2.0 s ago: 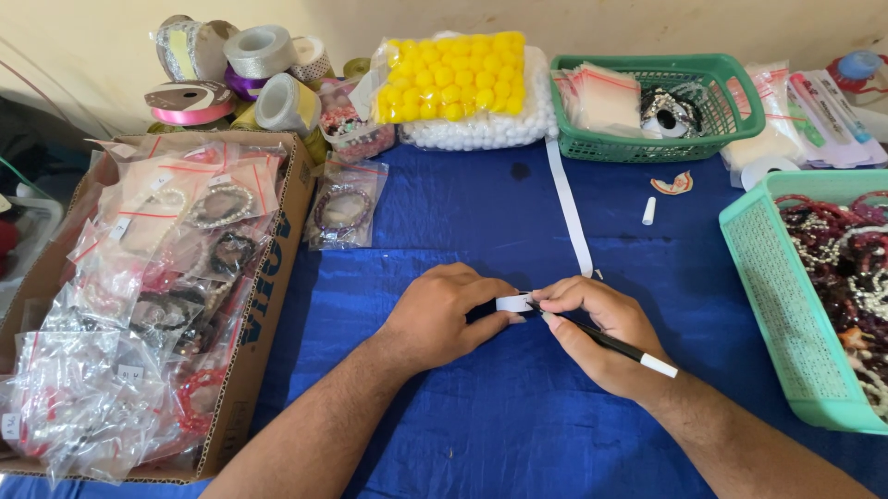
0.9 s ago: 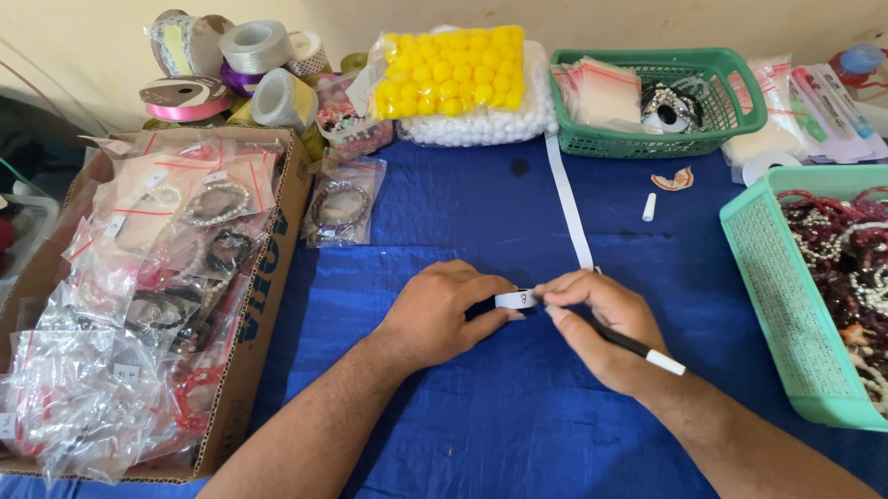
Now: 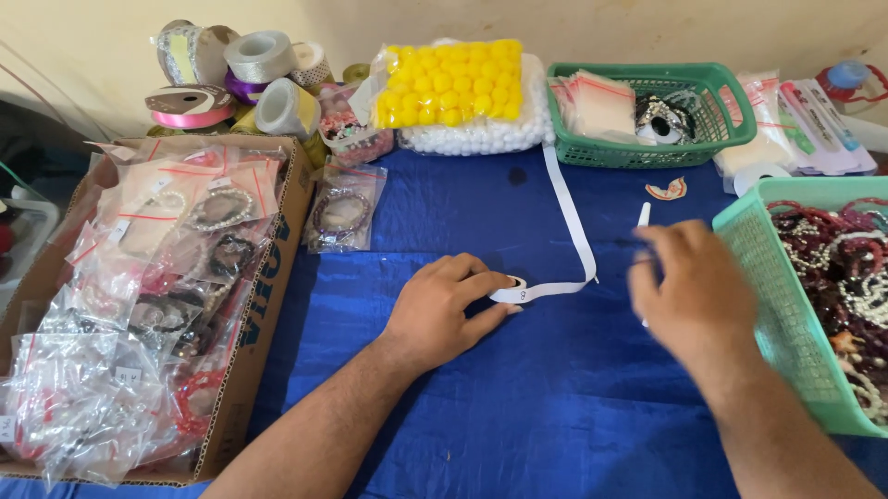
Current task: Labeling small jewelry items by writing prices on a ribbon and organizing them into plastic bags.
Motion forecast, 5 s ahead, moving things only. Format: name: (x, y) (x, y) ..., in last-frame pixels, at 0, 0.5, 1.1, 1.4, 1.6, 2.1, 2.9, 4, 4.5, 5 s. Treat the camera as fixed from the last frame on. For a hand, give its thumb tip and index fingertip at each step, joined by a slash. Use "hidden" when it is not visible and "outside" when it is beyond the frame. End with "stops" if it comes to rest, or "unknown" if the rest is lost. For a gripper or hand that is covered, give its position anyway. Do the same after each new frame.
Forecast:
white label tape roll: (509, 291) (524, 291) (524, 287) (518, 276) (502, 266) stops
bagged purple bead bracelet: (341, 212) (341, 212) (341, 212) (341, 212) (341, 212) (351, 196) (373, 199) (518, 355) (387, 183) (213, 186)
left hand: (510, 311)/(511, 284) (520, 321)/(522, 290) (519, 317)/(521, 288) (510, 302)/(513, 278) (499, 293)/(501, 274) (392, 226)/(365, 196) (390, 201)/(381, 200) (530, 324)/(533, 324) (374, 140)/(375, 148) (209, 186)/(194, 176)
right hand: (643, 266)/(640, 238) (535, 307)/(543, 286) (542, 301)/(557, 292) (547, 296)/(558, 293) (556, 287)/(568, 284) (563, 286)/(574, 269) (557, 299)/(565, 292) (556, 317)/(572, 302) (575, 289)/(583, 275) (571, 293)/(574, 278)

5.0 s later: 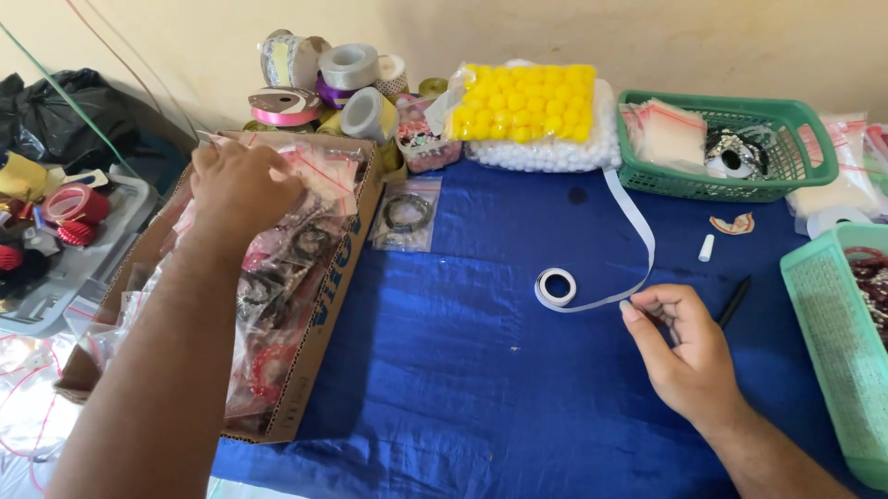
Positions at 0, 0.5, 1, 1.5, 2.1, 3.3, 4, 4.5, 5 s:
black marker with white end: (730, 308) (730, 308) (726, 323) (639, 325) (629, 340) (696, 355) (683, 369) (674, 371) (683, 377)
white label tape roll: (556, 287) (556, 287) (556, 286) (562, 327) (575, 329) (570, 316) (571, 322) stops
bagged purple bead bracelet: (298, 180) (314, 190) (332, 202) stops
left hand: (294, 180)/(281, 169) (376, 152)/(366, 139) (548, 312)/(556, 288) (567, 346)/(565, 328) (562, 341)/(572, 317) (573, 339)/(578, 308) (575, 342)/(581, 314) stops
right hand: (630, 318)/(635, 303) (637, 303)/(650, 289) (727, 300)/(750, 280) (608, 356)/(608, 313) (602, 355)/(599, 321) (650, 339)/(640, 334) (625, 348)/(619, 337) stops

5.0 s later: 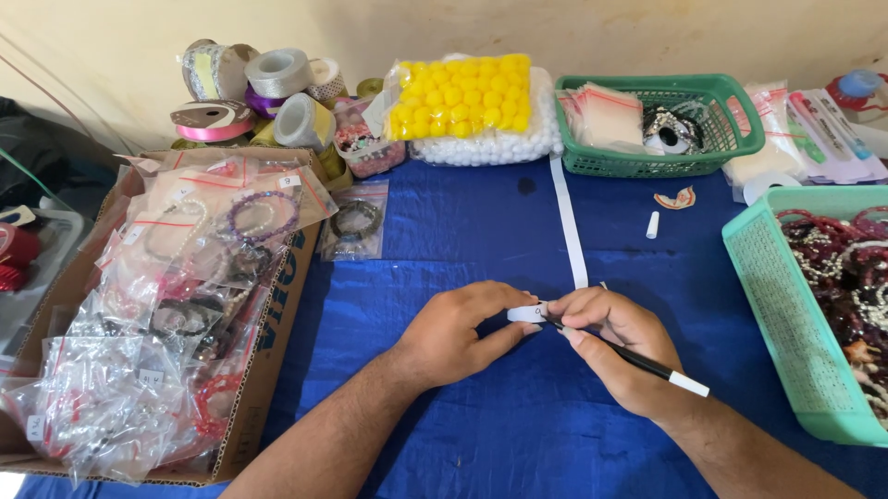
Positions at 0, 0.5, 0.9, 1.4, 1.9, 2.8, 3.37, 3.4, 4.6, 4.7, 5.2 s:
black marker with white end: (627, 356) (654, 304) (671, 277) stops
white label tape roll: (526, 313) (519, 302) (515, 299) (526, 307) (537, 296) (526, 293) (515, 284) stops
bagged black bead bracelet: (355, 220) (355, 220) (355, 220) (355, 220) (355, 220) (355, 220) (355, 220) (355, 220) (537, 331) (539, 335) (542, 352)
left hand: (527, 333)/(532, 303) (523, 320)/(524, 294) (520, 316)/(522, 286) (522, 328)/(536, 298) (525, 326)/(536, 293) (524, 316)/(529, 287) (481, 285)/(482, 254) (466, 270)/(460, 241) (521, 315)/(534, 302) (528, 325)/(542, 310) (538, 338)/(551, 322)
right hand: (574, 335)/(569, 326) (626, 269)/(635, 248) (700, 285)/(684, 237) (532, 325)/(546, 296) (550, 312)/(556, 286) (554, 306)/(557, 296) (567, 296)/(577, 276) (568, 296)/(578, 276) (583, 312)/(575, 307) (582, 311)/(572, 307) (568, 325)/(572, 317)

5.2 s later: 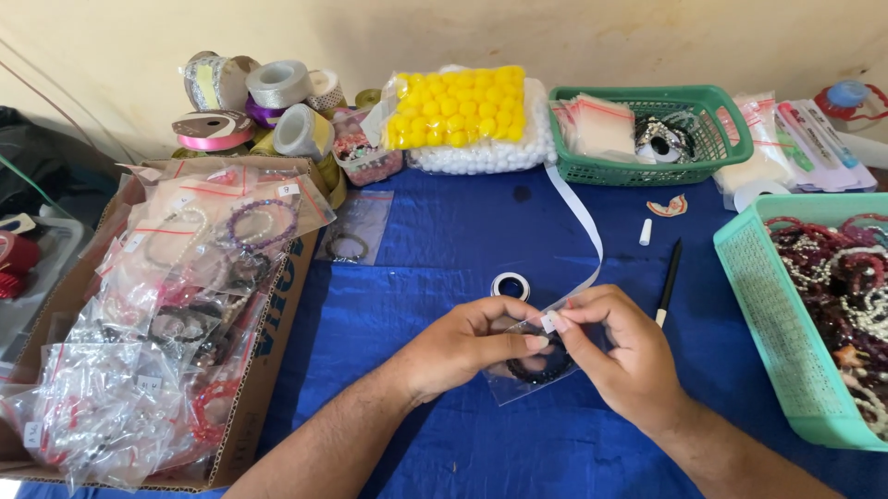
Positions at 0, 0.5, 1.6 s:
bagged black bead bracelet: (536, 355) (537, 348) (215, 320)
left hand: (533, 341)/(545, 325) (534, 335)/(537, 334) (207, 285)/(191, 290)
right hand: (563, 327)/(566, 319) (561, 334)/(581, 309) (578, 306)/(583, 289)

